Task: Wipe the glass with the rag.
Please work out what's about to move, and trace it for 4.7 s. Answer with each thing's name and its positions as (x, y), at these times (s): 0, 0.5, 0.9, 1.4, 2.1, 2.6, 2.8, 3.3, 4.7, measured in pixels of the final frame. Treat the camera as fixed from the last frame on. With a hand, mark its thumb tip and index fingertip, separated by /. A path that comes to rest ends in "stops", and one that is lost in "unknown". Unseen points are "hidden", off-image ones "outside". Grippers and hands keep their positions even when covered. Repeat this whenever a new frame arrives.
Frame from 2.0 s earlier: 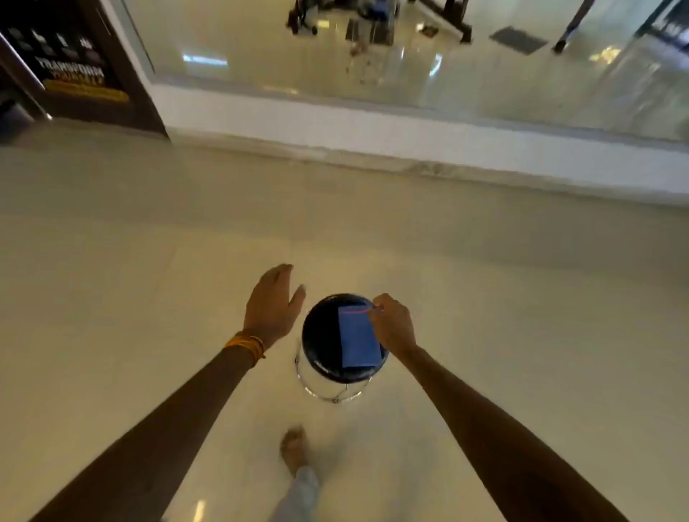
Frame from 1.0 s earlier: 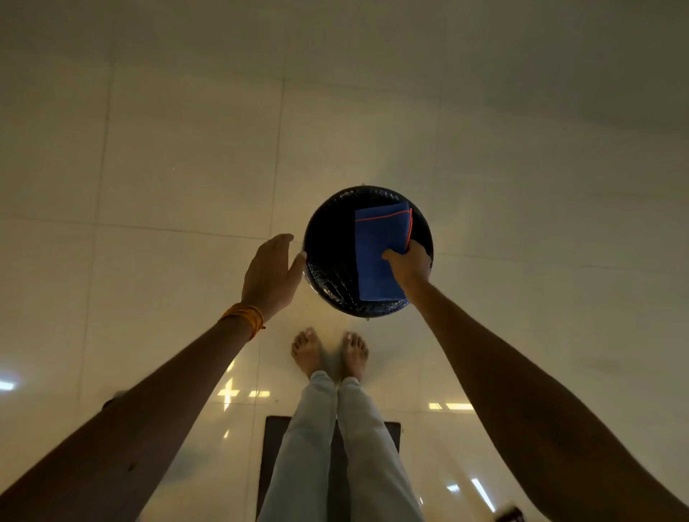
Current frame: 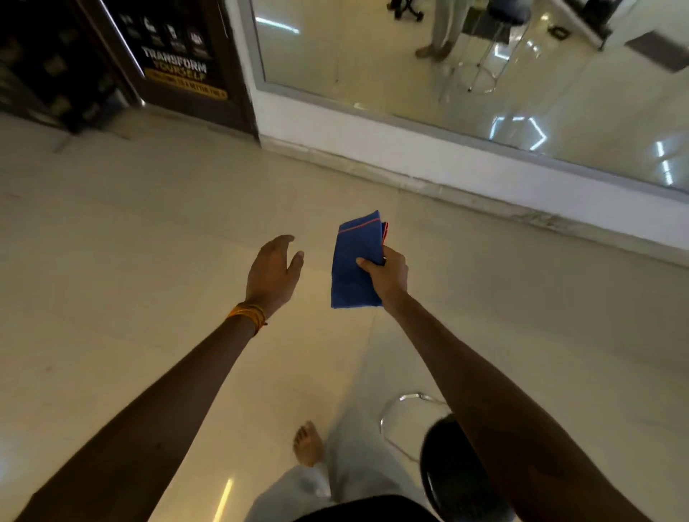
folded blue rag with red trim: (358, 262) (323, 86) outside outside outside outside outside outside outside
left hand: (297, 253)/(290, 239) (265, 73)/(258, 63) outside outside outside outside outside outside outside
right hand: (363, 261)/(367, 259) (327, 82)/(330, 79) outside outside outside outside outside outside outside

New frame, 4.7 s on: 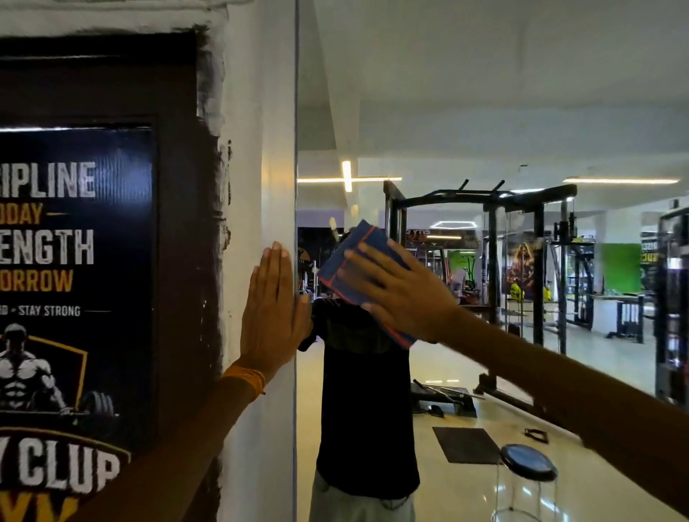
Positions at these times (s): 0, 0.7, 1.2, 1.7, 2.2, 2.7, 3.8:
folded blue rag with red trim: (379, 283) (376, 237) (376, 201) (382, 193) (369, 239) (359, 230) (398, 138)
left hand: (303, 291)/(281, 252) (292, 242)/(278, 204) (289, 212)/(278, 173) (288, 206)/(278, 167) (285, 234)/(277, 197) (284, 240)/(276, 201) (299, 180)/(289, 142)
right hand: (365, 301)/(345, 266) (349, 250)/(341, 209) (358, 218)/(343, 182) (365, 201)/(361, 162) (346, 246)/(344, 205) (335, 241)/(333, 199) (367, 136)/(384, 92)

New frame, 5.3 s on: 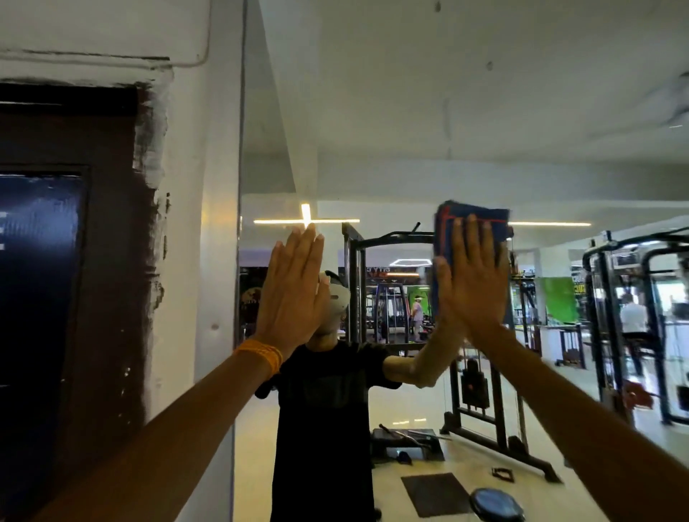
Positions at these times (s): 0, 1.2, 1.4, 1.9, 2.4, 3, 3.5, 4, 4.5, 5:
folded blue rag with red trim: (472, 266) (498, 305) (489, 321) (523, 307) (451, 287) (447, 207) (521, 235) (552, 281) (533, 320) (523, 372)
left hand: (324, 276)/(317, 234) (362, 305)/(353, 264) (361, 306)/(353, 265) (368, 305)/(353, 264) (360, 267)/(345, 227) (346, 242)/(333, 204) (349, 253)/(337, 214) (420, 276)/(411, 236) (441, 274)/(429, 235) (444, 297)/(428, 260)
right hand: (444, 251)/(467, 217) (465, 303)/(481, 266) (468, 335)/(463, 293) (495, 297)/(511, 263) (421, 292)/(426, 251) (426, 205)/(427, 168) (500, 217)/(517, 192) (522, 277)/(532, 244) (490, 339)/(485, 300) (504, 409)/(477, 377)

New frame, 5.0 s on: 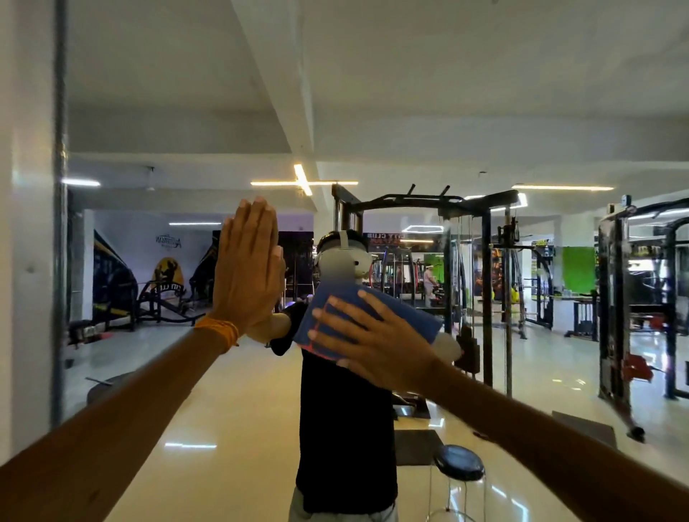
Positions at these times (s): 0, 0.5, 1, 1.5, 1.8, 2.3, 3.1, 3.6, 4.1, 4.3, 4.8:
folded blue rag with red trim: (366, 327) (360, 277) (436, 227) (488, 234) (461, 231) (450, 203) (430, 122) (373, 181) (341, 265) (410, 215) (513, 196)
left hand: (278, 245)/(265, 206) (260, 265)/(249, 225) (275, 255)/(262, 214) (313, 245)/(305, 202) (315, 247)/(306, 204) (305, 229)/(294, 186) (271, 170)/(255, 129) (247, 174)/(239, 136) (250, 202)/(239, 162) (260, 212)/(250, 169) (336, 200)/(330, 160)
right hand: (339, 364)/(313, 330) (331, 298)/(310, 264) (399, 232)/(400, 190) (451, 222)/(471, 181) (423, 236)/(421, 196) (415, 199)/(424, 156) (391, 106)/(402, 68) (330, 192)/(330, 145) (312, 287)/(295, 249) (377, 223)/(375, 182) (485, 176)/(499, 146)

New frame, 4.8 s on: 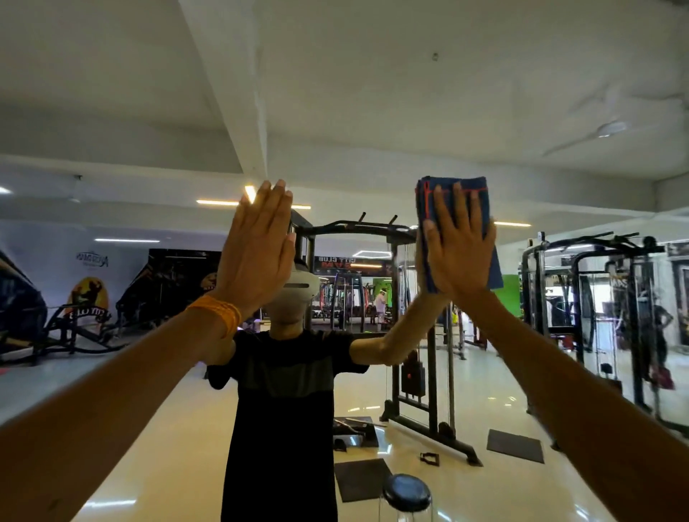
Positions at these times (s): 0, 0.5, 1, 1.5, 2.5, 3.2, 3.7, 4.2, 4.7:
folded blue rag with red trim: (456, 235) (450, 221) (438, 280) (439, 323) (429, 226) (423, 158) (494, 206) (496, 233) (495, 295)
left hand: (289, 232)/(284, 190) (303, 250)/(293, 208) (315, 273)/(310, 230) (328, 283)/(320, 242) (304, 247)/(293, 204) (275, 186)/(262, 147) (300, 198)/(288, 159) (383, 208)/(371, 172) (404, 261)/(395, 221)
right hand: (432, 216)/(444, 188) (419, 216)/(429, 180) (403, 291)/(403, 250) (410, 344)/(399, 308) (390, 223)/(397, 186) (395, 150)/(397, 119) (469, 184)/(487, 159) (466, 228)/(476, 194) (463, 311)/(460, 272)

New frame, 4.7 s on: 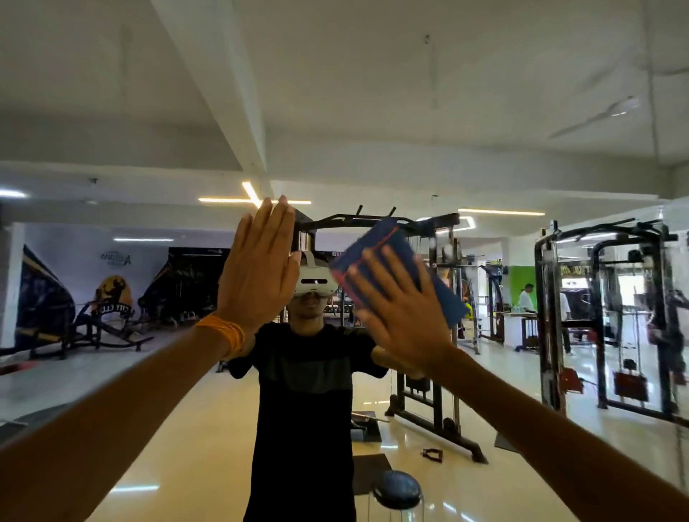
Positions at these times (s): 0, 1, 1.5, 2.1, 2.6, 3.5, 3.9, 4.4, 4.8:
folded blue rag with red trim: (397, 287) (489, 293) (483, 277) (431, 232) (452, 146) (492, 183) (513, 200) (527, 219) (511, 269)
left hand: (296, 251)/(285, 207) (310, 301)/(301, 256) (311, 281)/(302, 236) (320, 198)/(306, 154) (315, 147)/(300, 104) (332, 191)/(319, 148) (354, 234)/(343, 192) (381, 267)/(371, 223) (389, 291)/(378, 249)
right hand: (362, 305)/(359, 262) (460, 284)/(473, 250) (449, 264)/(469, 228) (399, 242)/(399, 203) (422, 136)/(434, 101) (458, 168)/(477, 134) (483, 200)/(486, 165) (498, 221)/(498, 186) (483, 288)/(472, 252)

